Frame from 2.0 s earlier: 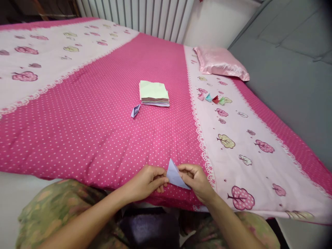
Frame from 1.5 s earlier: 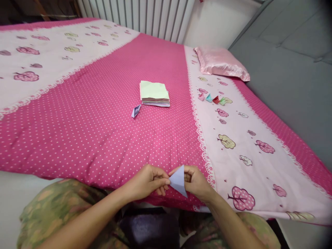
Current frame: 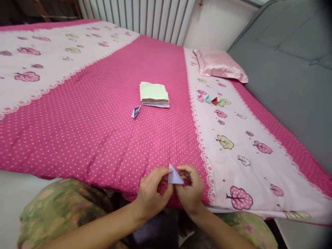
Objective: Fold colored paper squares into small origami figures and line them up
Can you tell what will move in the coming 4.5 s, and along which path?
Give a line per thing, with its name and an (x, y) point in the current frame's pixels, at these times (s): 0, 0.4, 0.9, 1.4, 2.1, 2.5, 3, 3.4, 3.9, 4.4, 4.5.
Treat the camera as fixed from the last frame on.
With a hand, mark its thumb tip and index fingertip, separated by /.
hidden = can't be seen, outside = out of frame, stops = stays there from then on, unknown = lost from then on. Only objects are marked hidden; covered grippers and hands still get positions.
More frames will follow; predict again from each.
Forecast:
lavender origami paper boat: (174, 176) (172, 177) (170, 169) (169, 170) (172, 171) (175, 174) (175, 175) (178, 174) (176, 178) (171, 165) (170, 165)
left hand: (168, 182)/(172, 172) (162, 174)/(172, 168) (166, 169)/(171, 163) (172, 173)/(170, 164) (176, 179)/(171, 184) (174, 182)/(167, 188) (176, 184)/(167, 191) (174, 181)/(173, 185) (172, 180)/(177, 173) (166, 170)/(169, 165) (166, 169)/(169, 164)
right hand: (175, 175)/(177, 169) (176, 173)/(173, 170) (179, 171)/(174, 168) (172, 170)/(173, 165) (170, 174)/(170, 167) (175, 167)/(176, 171) (176, 164)/(178, 173) (178, 163)/(181, 171) (176, 165)/(176, 171) (182, 167)/(177, 158) (180, 170)/(176, 161)

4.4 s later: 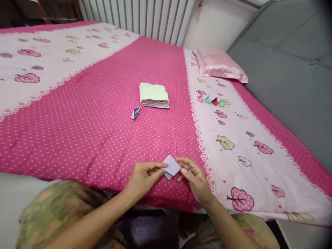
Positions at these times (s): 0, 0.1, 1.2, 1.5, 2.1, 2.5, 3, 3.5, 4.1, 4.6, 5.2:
lavender origami paper boat: (171, 167) (170, 166) (170, 174) (170, 176) (173, 179) (172, 170) (172, 179) (173, 164) (172, 170) stops
left hand: (166, 171)/(169, 166) (165, 170)/(168, 165) (169, 169)/(166, 163) (172, 173)/(169, 174) (172, 177)/(170, 182) (172, 170)/(168, 176) (170, 172)/(169, 175) (168, 165)/(165, 165) (163, 171)/(168, 167) (172, 178)/(171, 172) (172, 174)/(163, 176)
right hand: (182, 168)/(177, 159) (180, 171)/(176, 162) (174, 170)/(181, 173) (174, 170)/(182, 170) (171, 173)/(173, 176) (175, 168)/(176, 170) (175, 170)/(175, 175) (171, 177)/(174, 165) (181, 172)/(176, 170) (179, 174)/(177, 171) (175, 174)/(179, 177)

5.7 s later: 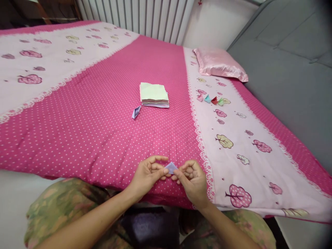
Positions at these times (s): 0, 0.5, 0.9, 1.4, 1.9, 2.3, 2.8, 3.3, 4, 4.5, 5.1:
left hand: (171, 170)/(168, 160) (169, 175)/(172, 175) (174, 181)/(173, 159) (170, 169)/(172, 160) (169, 172)/(174, 163) (165, 176)/(169, 160) (165, 172)/(173, 168) (174, 177)/(172, 174) (174, 179)/(170, 185) (174, 179)/(170, 187) (168, 173)/(171, 170)
right hand: (175, 170)/(183, 170) (173, 174)/(171, 175) (176, 162)/(176, 161) (172, 171)/(170, 167) (169, 175)/(172, 168) (173, 170)/(173, 167) (172, 174)/(172, 172) (171, 173)/(174, 171) (174, 171)/(178, 177) (174, 167)/(174, 174) (175, 171)/(171, 170)

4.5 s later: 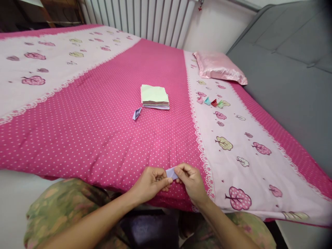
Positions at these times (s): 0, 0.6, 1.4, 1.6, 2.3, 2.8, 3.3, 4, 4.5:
lavender origami paper boat: (172, 174) (172, 171) (171, 174) (170, 171) (169, 167) stops
left hand: (174, 180)/(170, 188) (168, 174)/(171, 171) (168, 175)/(173, 174) (168, 175)/(172, 174) (161, 165)/(163, 166) (158, 166)/(159, 165) (159, 167)/(164, 165) (164, 172)/(166, 169) (165, 169)/(165, 162)
right hand: (174, 169)/(174, 175) (175, 172)/(172, 171) (174, 176)/(171, 174) (175, 174)/(172, 176) (181, 168)/(178, 168) (183, 172)/(173, 170) (173, 175)/(168, 167) stops

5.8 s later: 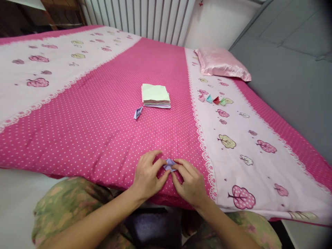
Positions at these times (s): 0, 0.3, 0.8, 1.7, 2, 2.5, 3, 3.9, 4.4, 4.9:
lavender origami paper boat: (169, 165) (168, 165) (170, 165) (170, 165) (169, 165) (171, 165) (170, 165) (200, 127) (216, 105) (228, 104)
left hand: (167, 169)/(166, 163) (167, 168)/(165, 163) (166, 167)/(167, 164) (162, 173)/(166, 155) (161, 174)/(167, 155) (161, 173)/(165, 155) (156, 163)/(161, 154) (152, 139)/(154, 136) (179, 103)/(178, 102) (184, 110)/(183, 110)
right hand: (176, 172)/(171, 166) (175, 172)/(171, 166) (175, 172)/(170, 166) (178, 169)/(174, 160) (171, 166)/(168, 164) (171, 173)/(171, 157) (183, 167)/(176, 163) (210, 134)/(205, 134) (220, 110)/(217, 109) (232, 107)/(230, 107)

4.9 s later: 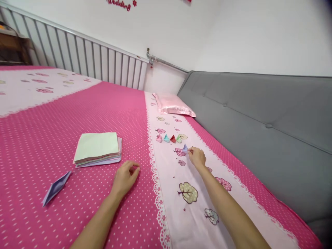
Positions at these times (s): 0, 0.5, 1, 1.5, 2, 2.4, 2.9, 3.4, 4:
light green origami boat: (179, 140) (179, 140) (179, 140) (133, 155) (128, 167) (128, 168) stops
left hand: (139, 169)/(140, 169) (137, 168)/(137, 167) (134, 167)/(134, 166) (124, 160)/(119, 149) (127, 166)/(128, 159) (122, 165)/(127, 159) (123, 166)/(129, 160) (124, 167)/(129, 163) (126, 163)/(129, 162)
right hand: (190, 152)/(188, 151) (185, 145)/(187, 142) (181, 139)/(184, 136) (142, 158)/(138, 158) (136, 171)/(130, 172) (134, 173)/(128, 173) (135, 173)/(131, 175) (134, 173)/(129, 176) (132, 174)/(129, 175)

